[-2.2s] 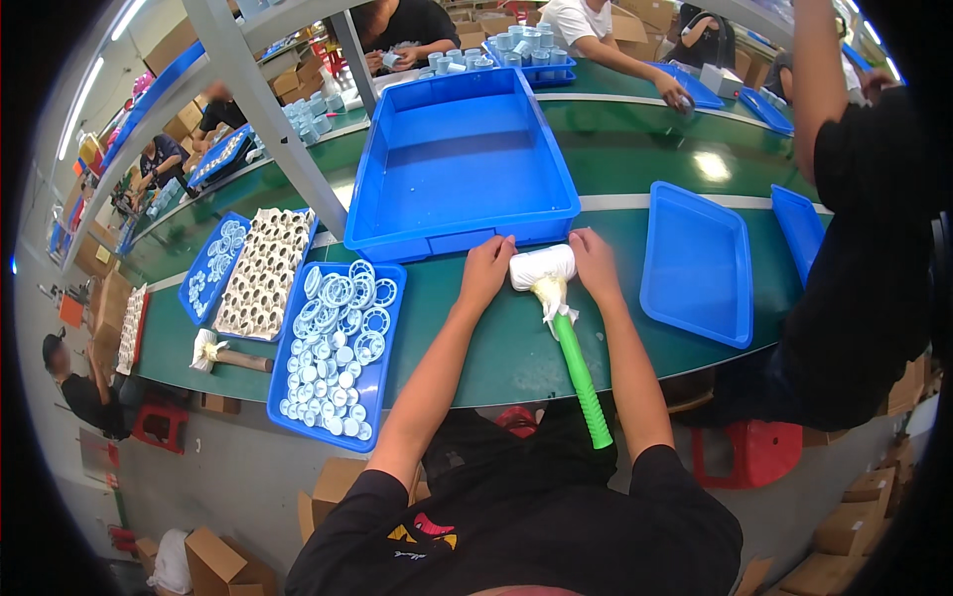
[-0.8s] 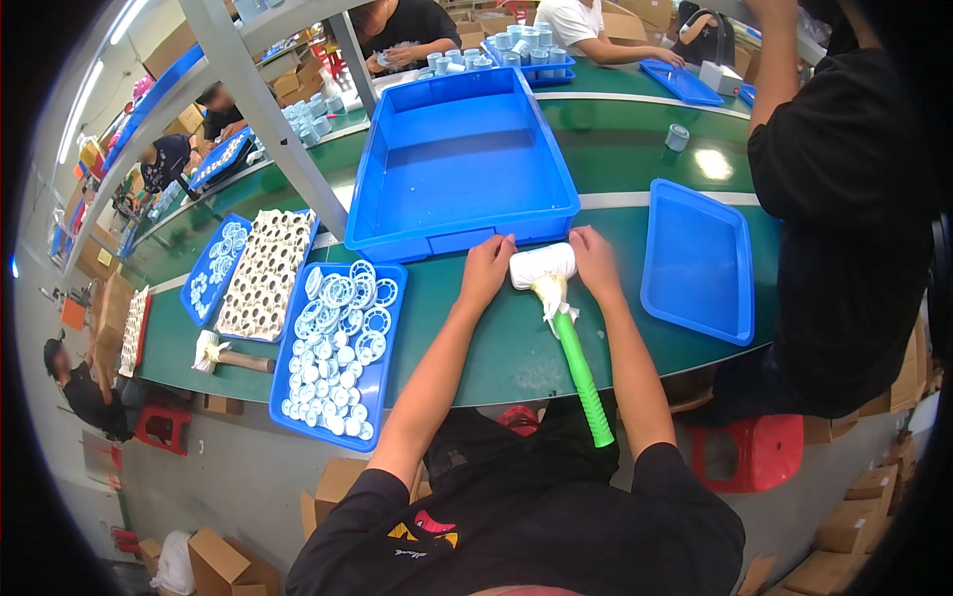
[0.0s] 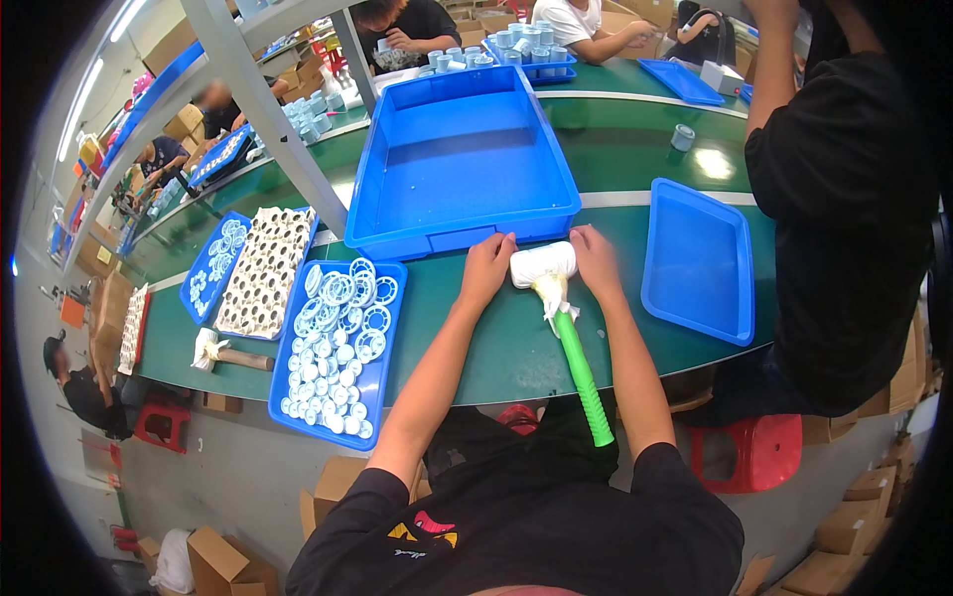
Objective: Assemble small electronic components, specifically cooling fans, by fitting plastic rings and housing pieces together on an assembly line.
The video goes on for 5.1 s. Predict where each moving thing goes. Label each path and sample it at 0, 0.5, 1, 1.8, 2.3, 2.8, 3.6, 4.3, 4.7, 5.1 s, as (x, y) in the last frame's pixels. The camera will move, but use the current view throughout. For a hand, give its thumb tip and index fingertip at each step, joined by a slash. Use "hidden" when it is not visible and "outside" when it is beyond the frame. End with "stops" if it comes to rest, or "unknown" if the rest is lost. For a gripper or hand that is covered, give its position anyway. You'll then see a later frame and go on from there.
light blue cylindrical fan housing with wires: hidden hidden (476, 159) (517, 194) (519, 185) (534, 155) (496, 146) (449, 140) (443, 137) (436, 137)
left hand: (512, 235)/(510, 250) (512, 235)/(510, 250) (517, 235)/(512, 248) (526, 216)/(521, 185) (526, 199)/(512, 178) (537, 178)/(524, 148) (439, 146)/(472, 113) (378, 138)/(443, 107) (372, 143)/(434, 107) (354, 151)/(408, 109)

